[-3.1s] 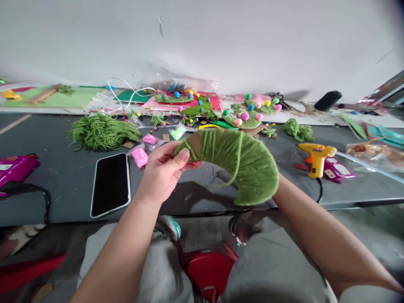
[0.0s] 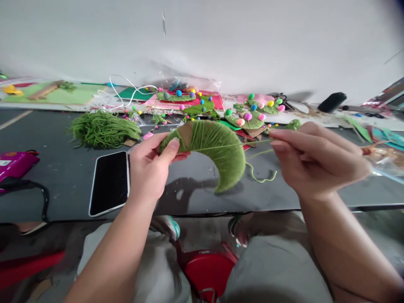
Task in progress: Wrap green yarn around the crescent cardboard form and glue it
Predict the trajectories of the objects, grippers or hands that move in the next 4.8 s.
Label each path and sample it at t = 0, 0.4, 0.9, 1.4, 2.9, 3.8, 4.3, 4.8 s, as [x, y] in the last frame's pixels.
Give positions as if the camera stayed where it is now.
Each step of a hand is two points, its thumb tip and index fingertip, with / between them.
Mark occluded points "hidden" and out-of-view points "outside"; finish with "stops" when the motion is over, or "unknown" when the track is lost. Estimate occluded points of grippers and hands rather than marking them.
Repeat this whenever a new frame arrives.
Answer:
green yarn-wrapped cardboard crescent: [216, 143] [237, 240] [238, 240] [244, 150] [217, 145] [250, 237] [240, 159] [217, 134]
green yarn strand: [259, 151] [242, 156] [239, 154] hidden hidden [231, 158] [212, 163] [193, 168]
left hand: [181, 142]/[180, 137] [219, 190]/[223, 194] [215, 187]/[220, 190] [188, 147]/[188, 145] [184, 143]/[180, 138] [220, 187]/[223, 190] [194, 148]/[195, 146] [172, 138]/[171, 139]
right hand: [271, 145]/[275, 130] [254, 139]/[251, 138] [249, 138]/[248, 142] [218, 163]/[214, 163] [253, 172]/[244, 168] [236, 151]/[234, 153] [207, 177]/[200, 177] [205, 183]/[194, 179]

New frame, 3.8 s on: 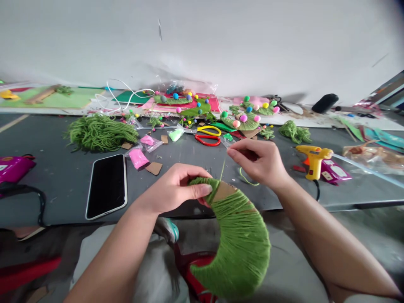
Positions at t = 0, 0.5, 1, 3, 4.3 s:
green yarn-wrapped cardboard crescent: [242, 236] [234, 160] [212, 137] [232, 151] [204, 137]
green yarn strand: [225, 160] [207, 165] [189, 170] [204, 164] [220, 187]
left hand: [214, 188]/[217, 191] [189, 150]/[190, 148] [168, 141]/[167, 142] [181, 146]/[183, 145] [167, 141]/[166, 142]
right hand: [230, 153]/[229, 155] [203, 179]/[196, 178] [201, 184]/[190, 181] [208, 175]/[205, 181] [219, 175]/[216, 179]

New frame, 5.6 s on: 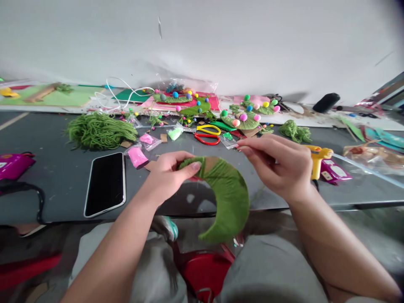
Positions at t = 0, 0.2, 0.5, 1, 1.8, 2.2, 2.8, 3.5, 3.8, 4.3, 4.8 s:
green yarn-wrapped cardboard crescent: [230, 192] [233, 219] [233, 205] [241, 212] [277, 192] [226, 171] [203, 193] [185, 218] [187, 219] [185, 191] [184, 222]
green yarn strand: [232, 148] [227, 161] [220, 169] hidden hidden hidden [238, 199] [224, 179] hidden hidden hidden
left hand: [204, 165]/[201, 165] [214, 180]/[212, 182] [211, 183]/[211, 182] [207, 180]/[209, 176] [204, 163]/[209, 161] [218, 170]/[221, 164] [195, 155]/[198, 150] [213, 186]/[217, 188] [211, 176]/[210, 182] [190, 156]/[190, 159] [211, 182]/[209, 189]
right hand: [244, 155]/[237, 150] [235, 152]/[230, 151] [222, 156]/[224, 167] [209, 171]/[213, 185] [248, 149]/[248, 166] [236, 151]/[235, 154] [220, 166]/[215, 168] [222, 176]/[221, 178] [218, 173]/[220, 177] [210, 172]/[212, 182] [214, 173]/[221, 178]

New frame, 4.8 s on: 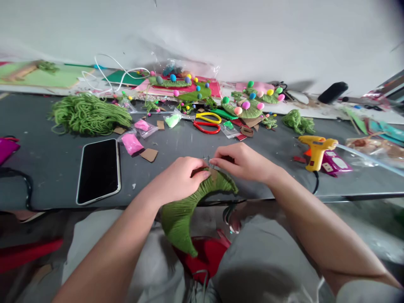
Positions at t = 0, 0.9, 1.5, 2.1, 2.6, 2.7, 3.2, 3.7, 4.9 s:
green yarn-wrapped cardboard crescent: [182, 210] [182, 178] [181, 211] [189, 205] [212, 184] [215, 184] [214, 179] [217, 167] [212, 146]
yellow hot glue gun: [317, 148] [317, 148] [317, 148] [317, 148] [317, 148] [317, 148] [317, 148] [317, 148] [254, 152]
left hand: [210, 171]/[208, 178] [183, 139]/[186, 141] [210, 173]/[208, 182] [211, 165]/[213, 166] [211, 162]/[209, 152] [209, 164]/[211, 151] [208, 155]/[208, 160] [207, 145]/[204, 150] [204, 128]/[205, 132]
right hand: [214, 162]/[221, 167] [211, 159]/[212, 170] [211, 171]/[222, 178] [212, 162]/[215, 165] [213, 155]/[213, 155] [213, 155]/[212, 155] [214, 157]/[210, 158] [262, 159]/[284, 174] [240, 162]/[241, 163]

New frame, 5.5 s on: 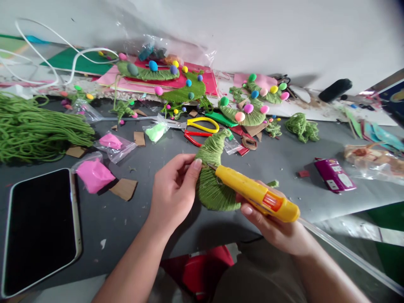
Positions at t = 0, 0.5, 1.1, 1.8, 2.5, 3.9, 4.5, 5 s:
yellow hot glue gun: [258, 194] [257, 193] [259, 194] [325, 166] [308, 164] stops
left hand: [202, 163]/[202, 160] [202, 163]/[203, 160] [203, 163]/[202, 161] [199, 162]/[199, 162] [202, 162]/[201, 162] [202, 168]/[203, 168] [206, 170]/[205, 169] [207, 171]/[205, 169]
right hand: [241, 207]/[242, 205] [241, 206]/[246, 210] [241, 207]/[245, 210] [300, 171]/[299, 174] [307, 182]/[330, 201] [298, 135]/[285, 143] [214, 183]/[217, 173] [220, 173]/[219, 183]

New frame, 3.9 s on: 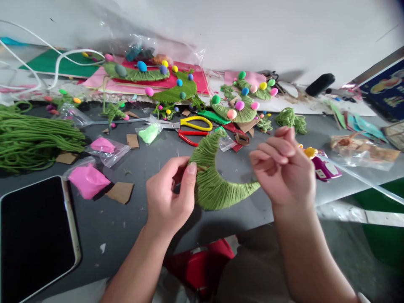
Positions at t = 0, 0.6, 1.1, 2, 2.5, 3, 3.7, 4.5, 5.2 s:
green yarn-wrapped cardboard crescent: [210, 183] [210, 183] [209, 183] [212, 185] [211, 185] [211, 186] [213, 187] [215, 188] [209, 217]
left hand: [196, 166]/[197, 166] [200, 168]/[199, 167] [201, 169]/[199, 167] [204, 168]/[201, 167] [204, 169]/[202, 167] [203, 169]/[202, 168] [203, 170]/[202, 169] [204, 170]/[204, 171] [191, 177]/[189, 187]
right hand: [284, 129]/[273, 137] [209, 180]/[211, 170] [213, 170]/[214, 179] [212, 171]/[214, 176] [210, 169]/[213, 176] [214, 169]/[214, 177] [216, 168]/[215, 176] [217, 169]/[214, 177] [248, 151]/[247, 161]

